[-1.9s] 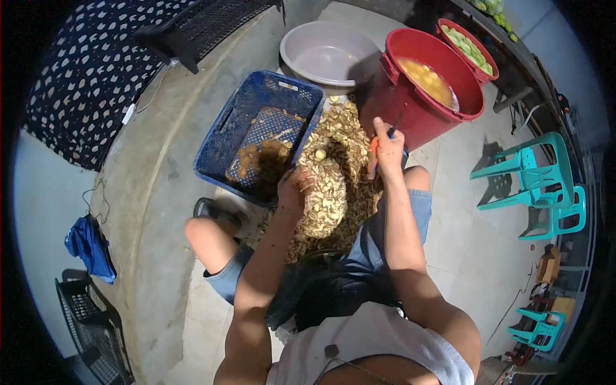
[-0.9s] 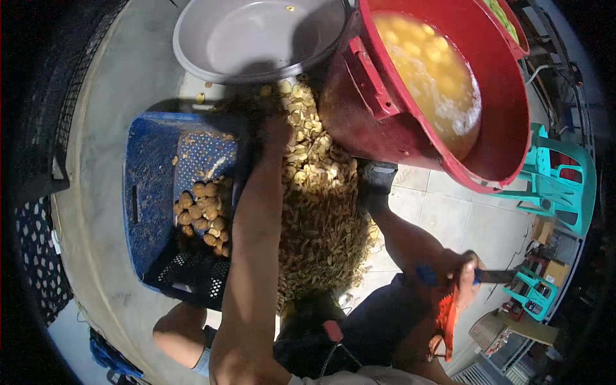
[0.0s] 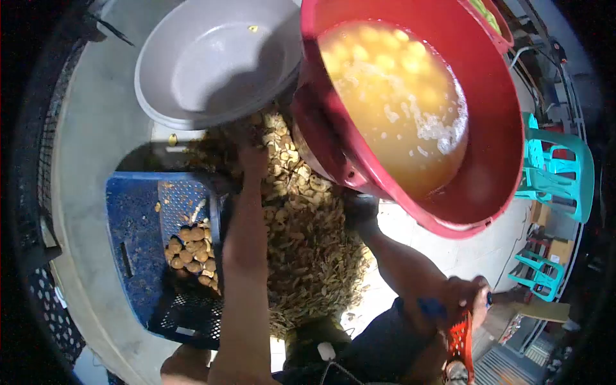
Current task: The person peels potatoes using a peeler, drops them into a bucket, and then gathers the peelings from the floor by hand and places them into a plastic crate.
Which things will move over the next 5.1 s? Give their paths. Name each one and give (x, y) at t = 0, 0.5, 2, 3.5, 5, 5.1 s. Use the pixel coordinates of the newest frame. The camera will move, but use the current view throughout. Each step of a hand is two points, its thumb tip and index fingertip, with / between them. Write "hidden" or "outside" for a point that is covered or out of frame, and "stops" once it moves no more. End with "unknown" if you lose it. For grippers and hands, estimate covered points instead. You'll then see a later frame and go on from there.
orange peeler: (459, 346) (403, 365) (302, 370) (289, 375) (300, 371) outside
blue-handled knife: (484, 299) (448, 341) (328, 366) (305, 366) (321, 372) outside
small peeled potato: hidden (304, 307) (178, 314) (234, 380) outside outside
round potato: hidden hidden hidden (222, 358) outside outside
left hand: (267, 141)/(254, 136) (272, 282)/(293, 283) (159, 302)/(162, 298) (198, 362)/(208, 352) outside outside
right hand: (464, 277)/(459, 277) (441, 334)/(425, 333) (302, 368)/(316, 356) (287, 374)/(299, 360) (304, 378)/(305, 364) outside/(293, 383)

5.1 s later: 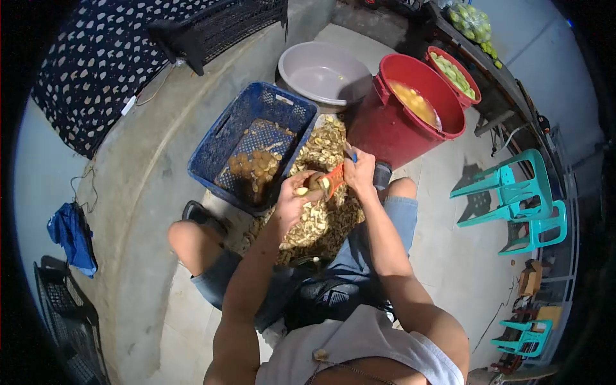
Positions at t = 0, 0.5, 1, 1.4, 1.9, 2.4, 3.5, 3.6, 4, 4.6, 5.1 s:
orange peeler: (334, 180) (337, 176) (342, 167) (334, 181) (340, 172) (337, 178) (336, 181) (339, 172) (340, 173) (337, 179) (343, 168)
small peeled potato: (301, 192) (299, 191) (302, 193) (299, 189) (298, 190) (299, 193) (302, 190) (304, 204) (303, 203) (298, 190) (303, 202)

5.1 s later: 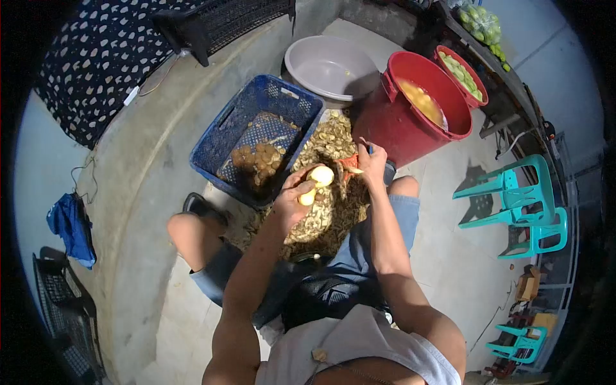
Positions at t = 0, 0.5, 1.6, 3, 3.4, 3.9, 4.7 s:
orange peeler: (348, 165) (345, 166) (332, 176) (332, 170) (348, 165) (335, 168) (341, 156)
blue-handled knife: (370, 148) (367, 147) (354, 151) (359, 151) (370, 144) (340, 147) (345, 145)
round potato: (321, 175) (325, 173) (310, 187) (299, 169) (255, 146) (255, 146) hidden
left hand: (316, 181)/(321, 166) (318, 179)/(325, 163) (298, 171)/(306, 178) (294, 176)/(304, 176) (295, 178)/(299, 180) (250, 151)/(250, 149) (286, 128)/(280, 127)
right hand: (359, 141)/(360, 144) (362, 142)/(363, 147) (345, 149)/(346, 148) (351, 147)/(352, 146) (357, 134)/(356, 147) (336, 148)/(343, 149) (339, 143)/(348, 147)

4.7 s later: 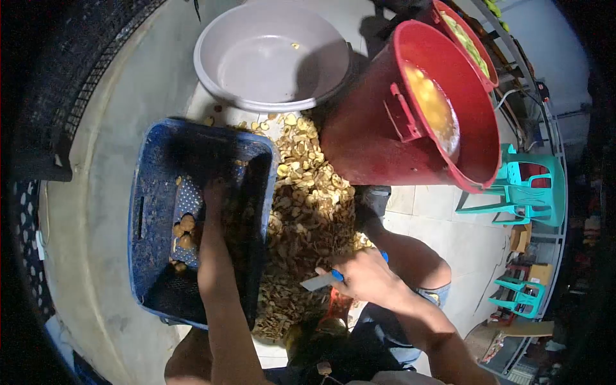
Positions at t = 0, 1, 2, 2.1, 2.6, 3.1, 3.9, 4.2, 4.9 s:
orange peeler: (337, 308) (321, 347) (346, 360) (341, 355) (344, 361) (341, 340) (338, 340) (341, 343) (398, 333)
blue-handled knife: (338, 274) (348, 327) (382, 339) (371, 334) (365, 344) (371, 319) (381, 320) (384, 325) (441, 307)
small peeled potato: hidden hidden (317, 374) (318, 371) (314, 376) (309, 380) (308, 361) (307, 362) (303, 325)
round potato: hidden (270, 219) (281, 231) (286, 230) (282, 223) (276, 217) (269, 224) (266, 226) (266, 237)
left hand: (227, 182)/(218, 177) (287, 374)/(295, 362) (303, 355)/(327, 360) (304, 351)/(325, 357) (302, 330)/(300, 323) (300, 373)/(310, 364) (283, 352)/(298, 347) (284, 352)/(298, 350) (294, 309)/(306, 307)
right hand: (327, 275)/(343, 275) (335, 335)/(339, 324) (365, 345)/(367, 338) (362, 337)/(364, 331) (349, 354)/(349, 340) (355, 327)/(356, 314) (369, 323)/(370, 317) (371, 328)/(373, 323) (440, 309)/(423, 308)

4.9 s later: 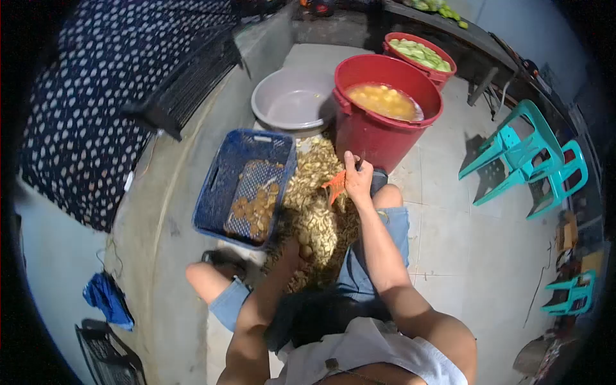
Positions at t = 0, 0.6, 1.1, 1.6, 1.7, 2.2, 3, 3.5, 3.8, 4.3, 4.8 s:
orange peeler: (335, 185) (401, 180) (334, 196) (298, 201) (300, 202) (301, 208) (298, 210) (310, 202) (309, 207) (314, 199) (313, 200)
blue-handled knife: (359, 164) (393, 167) (340, 165) (305, 179) (307, 180) (307, 184) (307, 183) (323, 175) (319, 179) (325, 173) (325, 174)
small peeled potato: (305, 251) (383, 78) hidden hidden hidden hidden hidden hidden hidden hidden hidden
round potato: (304, 237) (376, 72) hidden hidden hidden hidden hidden hidden hidden hidden hidden
oval potato: hidden hidden hidden (269, 185) (267, 181) (271, 181) (284, 222) stops
left hand: (298, 232)/(309, 235) (357, 111)/(363, 115) (226, 208)/(230, 206) (268, 191)/(263, 184) (273, 187)/(271, 177) (268, 180)/(269, 177) (290, 226)/(288, 213) (286, 229)/(285, 215) (290, 228)/(288, 212) stops
right hand: (348, 154)/(347, 166) (399, 146)/(395, 166) (327, 159)/(334, 172) (295, 181)/(308, 182) (297, 184)/(309, 184) (300, 189)/(309, 188) (301, 181)/(302, 180) (315, 176)/(319, 177) (310, 181)/(315, 182) (315, 173)/(320, 178) (316, 175)/(321, 175)

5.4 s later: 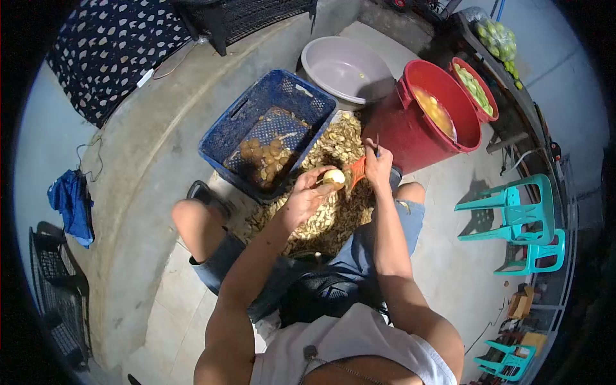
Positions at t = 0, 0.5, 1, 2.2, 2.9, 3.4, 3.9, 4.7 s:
orange peeler: (355, 171) (348, 176) (351, 171) (351, 173) (350, 169) (349, 171) (335, 176) (343, 171)
blue-handled knife: (377, 151) (370, 154) (373, 151) (375, 151) (376, 151) (375, 153) (356, 155) (366, 152)
oval potato: (333, 178) (333, 183) (334, 182) (333, 179) (333, 177) (313, 177) (319, 183) (323, 183)
left hand: (333, 185)/(335, 168) (335, 193)/(336, 172) (333, 189)/(336, 172) (335, 190)/(334, 170) (330, 183)/(334, 170) (306, 163)/(324, 164) (308, 168)/(313, 173) (310, 168)/(319, 173)
right hand: (365, 144)/(366, 150) (360, 147)/(362, 152) (367, 149)/(369, 149) (364, 147)/(363, 150) (369, 146)/(369, 146) (367, 146)/(368, 149) (349, 151)/(352, 155) (356, 148)/(361, 154)

